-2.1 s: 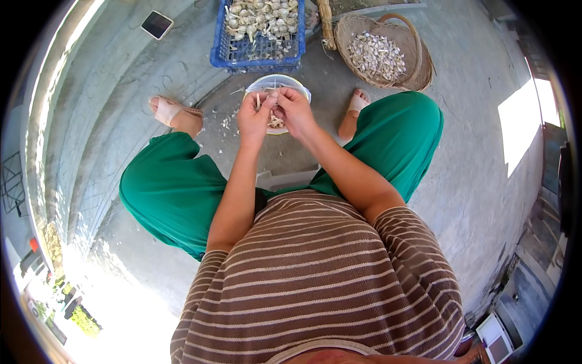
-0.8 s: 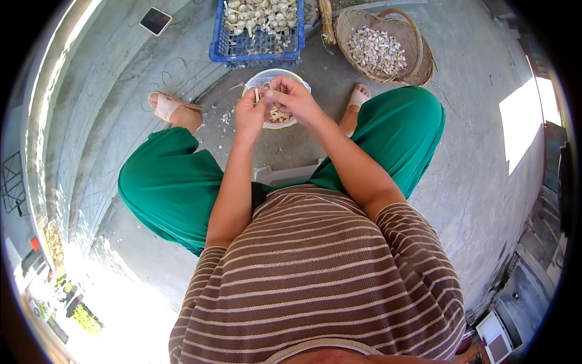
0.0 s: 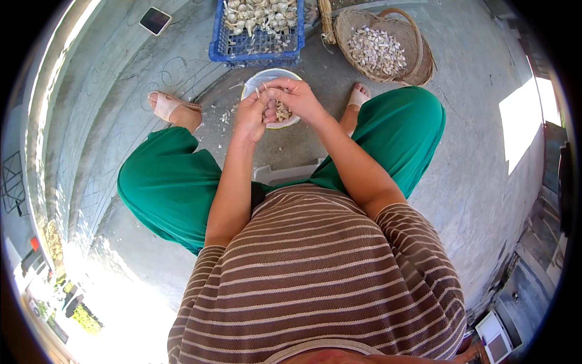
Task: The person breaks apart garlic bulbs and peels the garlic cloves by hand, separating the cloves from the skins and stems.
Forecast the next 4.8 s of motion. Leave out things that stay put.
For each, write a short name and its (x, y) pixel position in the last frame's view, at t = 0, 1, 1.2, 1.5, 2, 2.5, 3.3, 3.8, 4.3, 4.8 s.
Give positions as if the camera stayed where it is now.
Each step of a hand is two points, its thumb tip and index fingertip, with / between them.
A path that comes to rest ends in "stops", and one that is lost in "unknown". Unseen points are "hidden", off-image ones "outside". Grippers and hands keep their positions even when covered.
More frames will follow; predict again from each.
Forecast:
left hand: (267, 92)/(271, 96) (268, 92)/(272, 88) (270, 92)/(272, 95) (268, 93)/(269, 98) (269, 95)/(272, 82) (272, 100)/(270, 93) (262, 90)/(266, 85) (259, 91)/(267, 92) (260, 92)/(267, 88) (265, 90)/(265, 94)
right hand: (272, 87)/(268, 88) (270, 90)/(269, 87) (270, 89)/(272, 89) (285, 81)/(283, 86) (327, 50)/(321, 49) (270, 91)/(272, 90) (270, 92)/(278, 93) (271, 90)/(274, 96) (272, 86)/(276, 90) (269, 88)/(269, 87)

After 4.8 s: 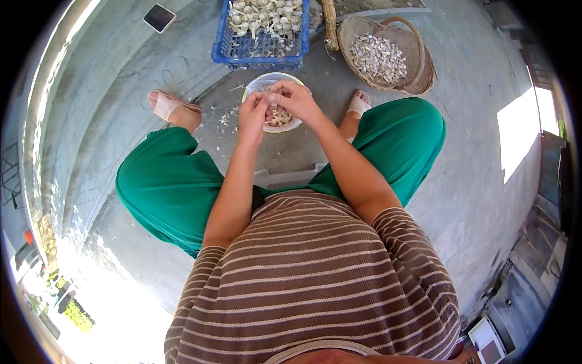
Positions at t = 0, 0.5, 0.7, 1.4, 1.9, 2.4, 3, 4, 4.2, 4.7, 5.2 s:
white garlic bulb with long dry stem: hidden hidden hidden hidden hidden hidden hidden hidden hidden (255, 27) (258, 73)
left hand: (268, 95)/(267, 99) (263, 94)/(265, 95) (262, 94)/(265, 94) (266, 96)/(266, 91) (272, 98)/(273, 93) (260, 95)/(263, 93) (257, 91)/(262, 93) (278, 92)/(281, 88) (270, 89)/(275, 85) (264, 89)/(267, 85) (250, 81)/(252, 75)
right hand: (272, 93)/(272, 92) (280, 87)/(278, 89) (285, 83)/(284, 87) (272, 95)/(272, 92) (275, 89)/(275, 92) (271, 95)/(271, 95) (285, 83)/(280, 86) (346, 43)/(338, 40) (289, 30)/(285, 29) (259, 36)/(253, 34) (265, 54)/(261, 63)

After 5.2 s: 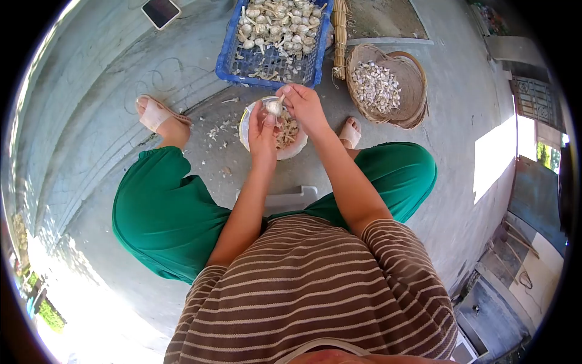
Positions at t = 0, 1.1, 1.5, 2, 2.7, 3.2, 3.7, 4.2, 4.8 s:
white garlic bulb with long dry stem: (274, 106) (285, 146) (279, 141) (275, 132) (273, 132) (277, 132) (276, 137) stops
left hand: (265, 114)/(265, 105) (280, 149)/(281, 136) (282, 147)/(278, 133) (275, 136)/(274, 125) (268, 133)/(271, 126) (275, 138)/(274, 126) (269, 136)/(274, 128) (265, 135)/(267, 129) (261, 134)/(268, 129)
right hand: (285, 87)/(277, 95) (298, 147)/(295, 151) (290, 142)/(290, 145) (284, 134)/(284, 128) (287, 125)/(287, 123) (281, 131)/(278, 131) (285, 129)/(285, 131) (279, 132)/(277, 127) (279, 136)/(275, 130)

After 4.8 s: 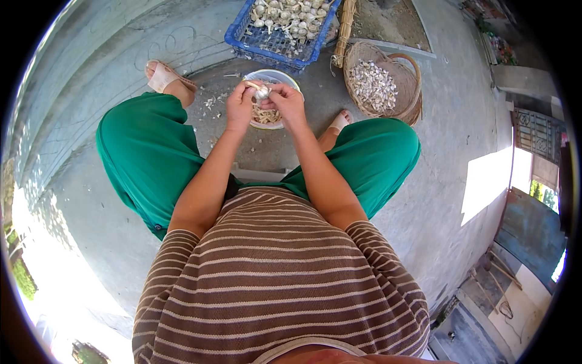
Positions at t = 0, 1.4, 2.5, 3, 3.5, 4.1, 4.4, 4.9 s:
left hand: (252, 87)/(260, 84) (257, 87)/(259, 83) (263, 85)/(266, 84) (269, 89)/(271, 85) (270, 90)/(273, 87) (266, 87)/(269, 86) (261, 84)/(266, 82) (269, 91)/(269, 94)
right hand: (269, 93)/(267, 89) (271, 91)/(269, 87) (281, 87)/(280, 83) (277, 85)/(278, 84) (276, 87)/(277, 88) (277, 88)/(275, 91) (285, 86)/(285, 82) (276, 91)/(272, 90)

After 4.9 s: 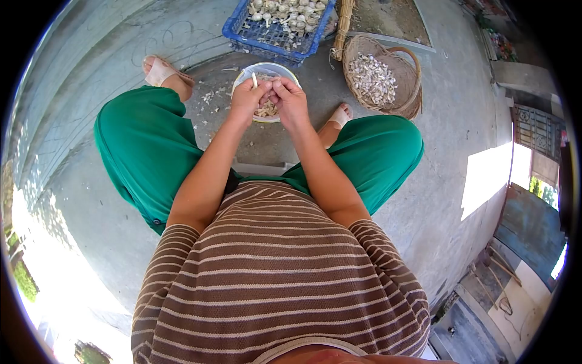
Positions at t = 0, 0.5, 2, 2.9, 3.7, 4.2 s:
left hand: (268, 83)/(267, 86) (267, 79)/(274, 72) (267, 84)/(274, 76) (268, 90)/(275, 79) (250, 72)/(255, 72) (269, 86)/(267, 79)
right hand: (275, 83)/(271, 82) (327, 64)/(318, 63) (275, 90)/(270, 88) (278, 87)/(272, 87) (274, 81)/(276, 79) (277, 79)/(277, 81)

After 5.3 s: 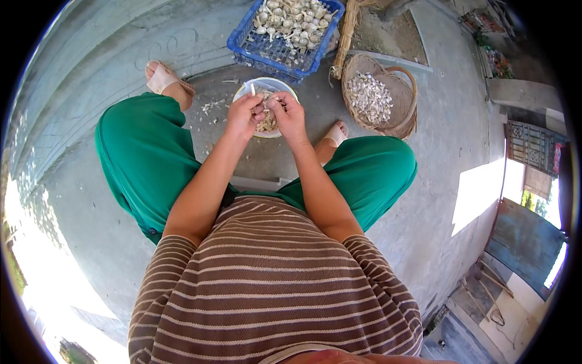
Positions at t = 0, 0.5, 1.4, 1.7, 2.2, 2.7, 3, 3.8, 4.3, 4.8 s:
white garlic bulb with long dry stem: (257, 101) (256, 109) (276, 100) (273, 97) (268, 100) (269, 98) (267, 99) (267, 99) hidden hidden
left hand: (261, 95)/(260, 94) (259, 102)/(264, 92) (267, 98)/(273, 95) (264, 96)/(271, 91) (259, 96)/(271, 97) (268, 97)/(270, 100) (262, 95)/(264, 102) (264, 95)/(263, 103) (272, 97)/(276, 93) (277, 92)/(281, 90)
right hand: (271, 101)/(270, 100) (365, 97)/(349, 83) (280, 97)/(282, 94) (273, 96)/(282, 92) (275, 100)/(277, 96) (273, 100)/(273, 97) (276, 97)/(276, 97) (268, 103)/(265, 98) (358, 74)/(347, 68) (311, 28)/(309, 19)

